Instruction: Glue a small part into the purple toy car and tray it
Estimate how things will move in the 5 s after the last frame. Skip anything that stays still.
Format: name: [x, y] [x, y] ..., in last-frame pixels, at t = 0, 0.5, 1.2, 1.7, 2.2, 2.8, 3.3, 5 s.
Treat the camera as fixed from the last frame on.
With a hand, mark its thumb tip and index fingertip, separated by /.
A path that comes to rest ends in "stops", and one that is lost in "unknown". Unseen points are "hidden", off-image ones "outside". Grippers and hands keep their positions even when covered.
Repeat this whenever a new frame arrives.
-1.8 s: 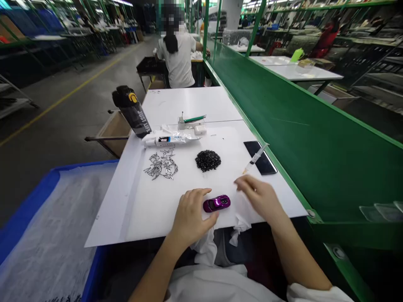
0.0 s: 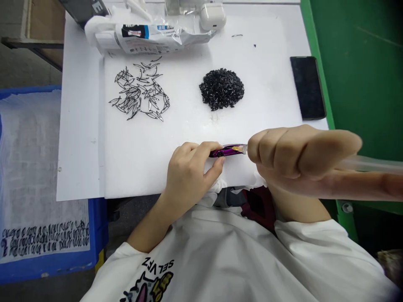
clear glue syringe: [315, 159] [317, 159] [322, 160] [322, 161] [332, 158] [335, 160] [320, 161] hidden

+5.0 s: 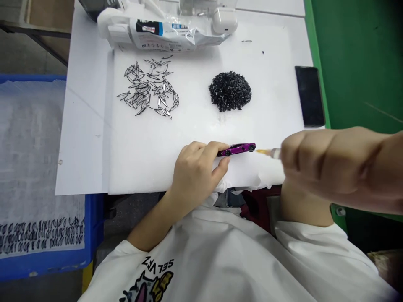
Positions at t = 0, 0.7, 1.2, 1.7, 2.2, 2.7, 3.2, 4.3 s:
clear glue syringe: hidden [327, 173] [324, 177] [321, 101] [330, 98] stops
tiny black plastic part: hidden hidden hidden hidden hidden [244, 119] [243, 119] [230, 152]

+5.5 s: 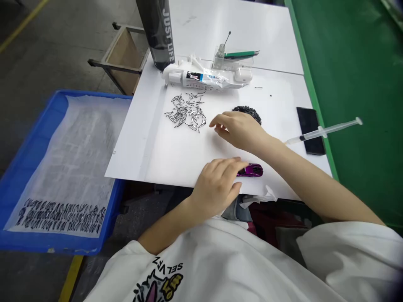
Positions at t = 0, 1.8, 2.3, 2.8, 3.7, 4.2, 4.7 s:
small black-rimmed clear window piece: hidden [238, 211] [265, 200] [300, 186] [252, 160] stops
left hand: [237, 180]/[246, 168] [240, 215]/[230, 215] [238, 214]/[231, 218] [211, 198]/[216, 197] [240, 166]/[244, 158] [249, 160]/[253, 160] [239, 164]/[243, 165]
right hand: [219, 127]/[212, 128] [244, 213]/[241, 212] [239, 210]/[237, 211] [306, 188]/[311, 189] [264, 160]/[263, 160] [263, 162]/[260, 161] [269, 161]/[262, 163]

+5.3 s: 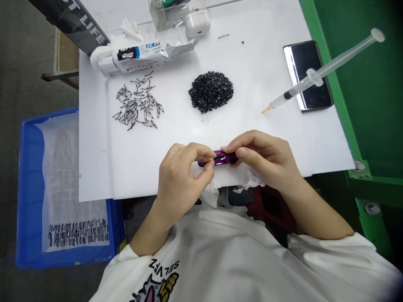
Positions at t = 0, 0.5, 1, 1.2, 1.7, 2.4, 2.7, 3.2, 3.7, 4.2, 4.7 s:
purple toy car: [218, 158] [218, 162] [219, 161] [218, 161] [219, 161] [220, 160] [220, 160] [225, 166] stops
left hand: [206, 160]/[213, 160] [208, 168]/[210, 148] [209, 169]/[210, 151] [207, 171]/[210, 149] [206, 171]/[212, 147] [203, 174]/[210, 147] [206, 172]/[208, 147] [211, 178]/[215, 147] [209, 176]/[216, 150] [210, 178]/[216, 154] [211, 176]/[215, 150]
right hand: [235, 151]/[228, 153] [234, 153]/[227, 157] [240, 146]/[235, 152] [231, 162]/[220, 151] [225, 167]/[214, 149] [226, 168]/[215, 152] [228, 168]/[222, 157] [226, 177]/[236, 175] [224, 178]/[232, 176] [225, 181]/[238, 179] [224, 179]/[239, 175]

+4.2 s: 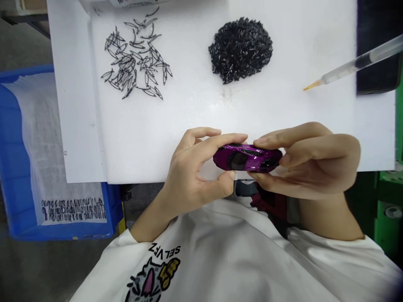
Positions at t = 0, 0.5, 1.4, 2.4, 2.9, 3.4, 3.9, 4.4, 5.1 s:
purple toy car: [247, 158] [248, 156] [252, 158] [257, 164] [255, 163] [255, 168] [252, 167] [260, 163] [262, 163]
left hand: [230, 170]/[242, 139] [235, 167]/[244, 134] [242, 174]/[251, 138] [241, 184]/[261, 145] [242, 182]/[262, 151] [241, 184]/[263, 160] [246, 192]/[250, 150] [249, 179]/[242, 156] [248, 174]/[243, 158]
right hand: [250, 174]/[274, 175] [250, 173]/[275, 169] [263, 177]/[292, 165] unknown

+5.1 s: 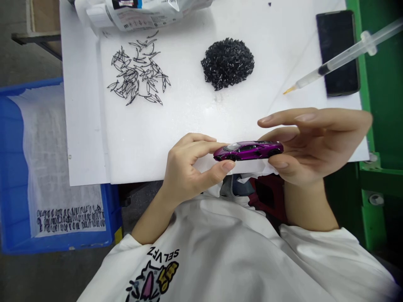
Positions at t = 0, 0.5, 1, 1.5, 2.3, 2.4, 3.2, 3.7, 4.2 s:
purple toy car: [249, 151] [247, 151] [245, 149] [239, 147] [240, 149] stops
left hand: [238, 162]/[234, 151] [236, 164]/[236, 143] [235, 163]/[236, 137] [233, 161]/[234, 130] [234, 161]/[234, 138] [235, 160]/[234, 139] [231, 161]/[234, 132] [230, 161]/[235, 135] [232, 161]/[235, 138]
right hand: [262, 159]/[302, 119] [260, 162]/[295, 122] [256, 162]/[291, 126] [242, 167]/[264, 152] [241, 167]/[264, 159] [240, 166]/[262, 162] [241, 165]/[256, 143] [243, 166]/[259, 146] [243, 164]/[257, 150]

